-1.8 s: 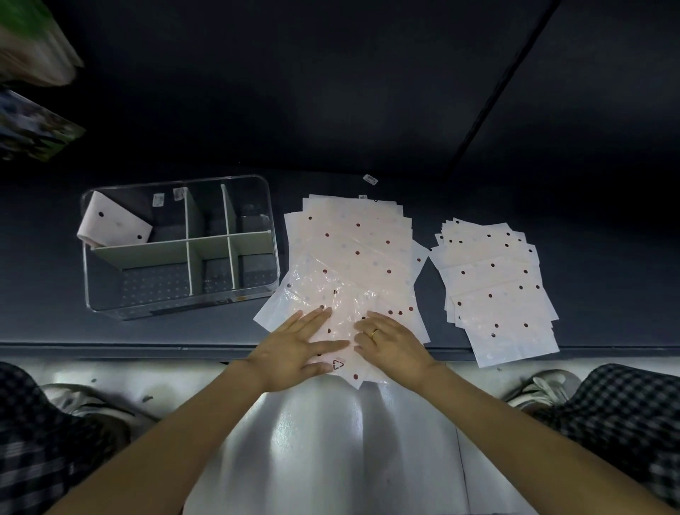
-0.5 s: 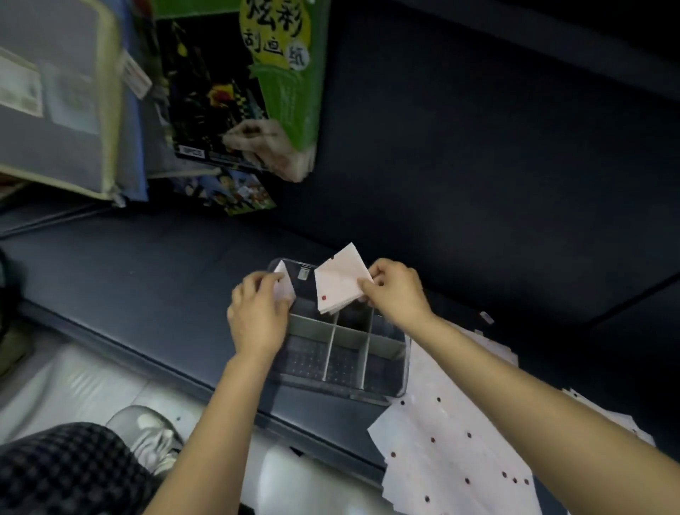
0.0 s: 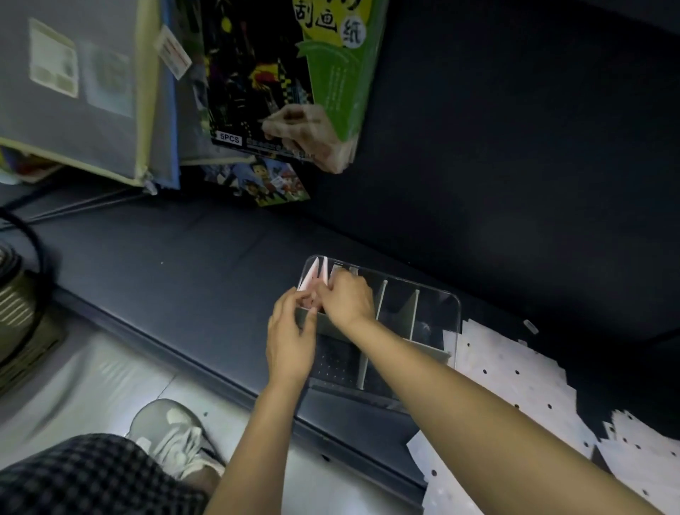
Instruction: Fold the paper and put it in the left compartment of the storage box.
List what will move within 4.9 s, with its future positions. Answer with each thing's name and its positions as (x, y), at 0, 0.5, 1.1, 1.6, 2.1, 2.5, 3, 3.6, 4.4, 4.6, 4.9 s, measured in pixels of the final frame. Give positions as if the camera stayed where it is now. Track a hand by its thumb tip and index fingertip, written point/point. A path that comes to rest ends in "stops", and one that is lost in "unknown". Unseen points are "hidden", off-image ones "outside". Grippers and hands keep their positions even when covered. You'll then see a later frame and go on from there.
pink dotted paper bag: (323, 273) (312, 286) stops
pink dotted paper bag: (462, 473) (462, 473) (518, 502) (619, 512) (541, 445) (542, 460) (540, 482) (558, 498) (545, 487) (537, 486) (536, 486)
left hand: (311, 309)/(312, 293) (386, 333)/(387, 321) outside/(484, 505) (588, 514)/(568, 462) outside/(503, 461) outside/(505, 454) (512, 495)/(498, 458) (487, 467)/(481, 469) outside/(515, 457) outside/(516, 459) outside/(508, 458)
right hand: (321, 277)/(328, 289) (397, 319)/(386, 312) outside (632, 491)/(617, 510) (588, 423)/(574, 435) (515, 491)/(512, 443) outside/(570, 509) outside (561, 481)/(555, 448) (522, 492)/(525, 449) (549, 487)/(548, 452)

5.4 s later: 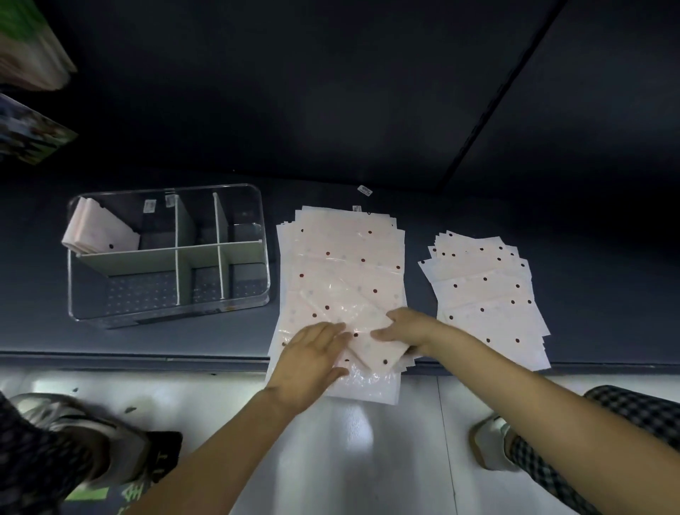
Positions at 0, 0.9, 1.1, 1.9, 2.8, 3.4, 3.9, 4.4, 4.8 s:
pink dotted paper bag: (353, 327) (332, 318) (332, 312) (328, 293) (148, 208) (118, 228) (127, 227) stops
pink dotted paper bag: hidden hidden hidden hidden (335, 338) (335, 338) (335, 338) (340, 338) (351, 331)
left hand: (343, 385)/(344, 343) (317, 336)/(309, 331) (343, 345)/(339, 314) (321, 291)/(319, 294) (91, 260)/(51, 253) (100, 267)/(60, 257) (291, 324)/(291, 302) (303, 394)/(314, 357) (318, 325)/(308, 339)
right hand: (369, 335)/(371, 331) (348, 324)/(355, 325) (346, 324)/(356, 326) (328, 295)/(323, 271) (140, 187)/(147, 192) (82, 213)/(117, 240) (315, 319)/(320, 303) (372, 380)/(373, 373) (396, 312)/(387, 336)

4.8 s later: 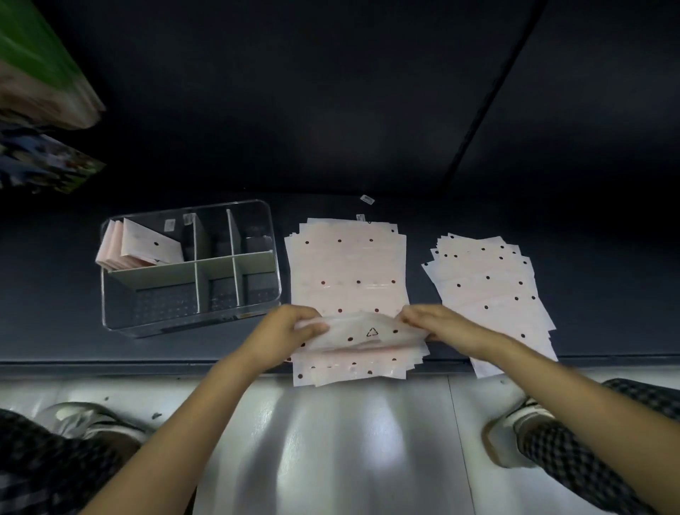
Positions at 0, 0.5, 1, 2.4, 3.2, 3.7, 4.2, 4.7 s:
pink dotted paper bag: (359, 330) (358, 339) (356, 292) (355, 307) (360, 312) (349, 320) (356, 315) (359, 326)
left hand: (327, 324)/(319, 338) (341, 324)/(341, 322) (354, 323)/(350, 289) (339, 337)/(333, 306) (353, 337)/(341, 297) (357, 354)/(338, 311) (352, 353)/(339, 311) (350, 379)/(349, 338)
right hand: (399, 309)/(392, 332) (390, 315)/(396, 319) (388, 250)/(385, 256) (403, 339)/(389, 324) (385, 287)/(382, 289) (342, 330)/(338, 299) (380, 300)/(382, 289) (380, 338)/(378, 338)

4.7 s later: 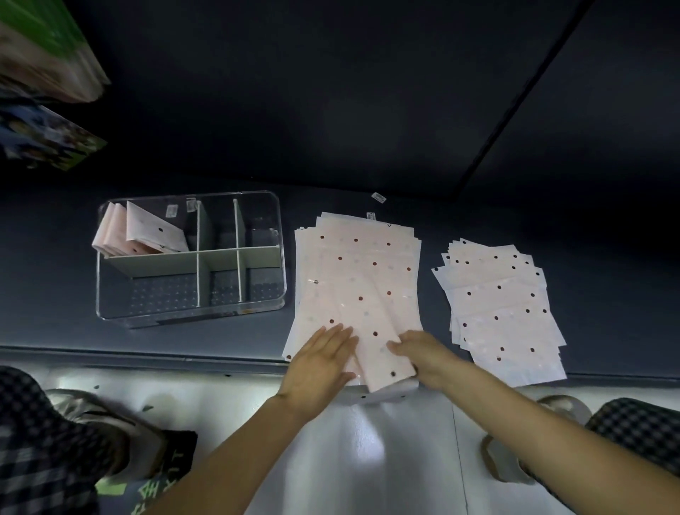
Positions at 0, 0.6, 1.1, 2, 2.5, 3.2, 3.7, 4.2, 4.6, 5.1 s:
pink dotted paper bag: (155, 229) (155, 229) (155, 229) (155, 229) (155, 229) (146, 227) (118, 216) (121, 229) stops
pink dotted paper bag: (363, 329) (361, 322) (361, 317) (367, 312) (340, 295) (174, 207) (142, 215) (155, 231) stops
left hand: (352, 386)/(354, 342) (344, 338)/(343, 342) (340, 320)/(329, 328) (353, 320)/(357, 320) (322, 268)/(325, 277) (146, 249)/(134, 231) (115, 249)/(113, 227) (227, 257)/(237, 250) (316, 397)/(333, 346) (330, 337)/(318, 360)
right hand: (385, 344)/(384, 344) (378, 359)/(372, 336) (373, 321)/(380, 330) (385, 302)/(391, 303) (344, 265)/(353, 280) (172, 199)/(177, 203) (133, 221)/(144, 244) (316, 302)/(313, 287) (399, 397)/(399, 381) (408, 331)/(405, 351)

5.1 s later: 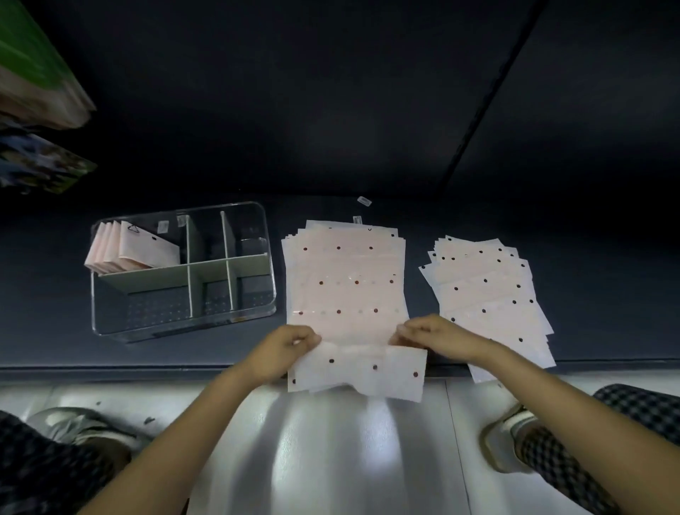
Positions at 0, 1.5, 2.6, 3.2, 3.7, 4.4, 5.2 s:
pink dotted paper bag: (356, 345) (342, 314) (350, 336) (357, 331) (351, 335) (359, 332) (344, 344)
left hand: (319, 338)/(309, 361) (347, 393)/(335, 342) (318, 355)/(311, 327) (352, 361)/(348, 322) (354, 382)/(346, 332) (354, 367)/(352, 337) (326, 369)/(330, 367)
right hand: (395, 327)/(393, 348) (373, 300)/(376, 280) (397, 334)/(387, 334) (387, 311)/(391, 312) (356, 355)/(358, 316) (422, 370)/(404, 361) (359, 370)/(350, 362)

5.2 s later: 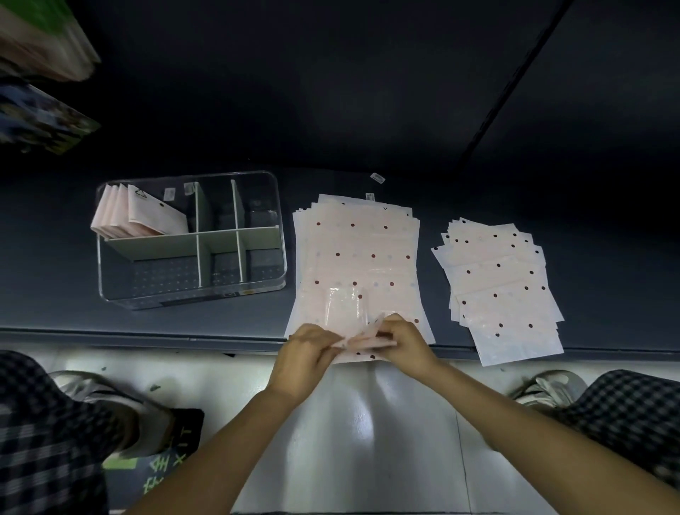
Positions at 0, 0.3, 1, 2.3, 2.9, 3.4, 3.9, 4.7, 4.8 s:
pink dotted paper bag: (155, 213) (155, 213) (155, 213) (144, 209) (121, 207) (127, 212) stops
pink dotted paper bag: (353, 322) (347, 320) (348, 311) (189, 182) (146, 207) (160, 214) stops
left hand: (335, 345)/(338, 344) (330, 329)/(321, 335) (318, 353)/(337, 325) (159, 229)/(145, 218) (133, 239)/(121, 227) (156, 243)/(143, 224) (331, 358)/(335, 324) (331, 334)/(339, 338) (332, 345)/(339, 348)
right hand: (367, 348)/(358, 340) (358, 325)/(366, 326) (361, 313)/(373, 308) (191, 182)/(195, 178) (125, 188)/(159, 220) (206, 212)/(204, 212) (391, 372)/(388, 338) (416, 347)/(409, 338) (424, 342)/(421, 344)

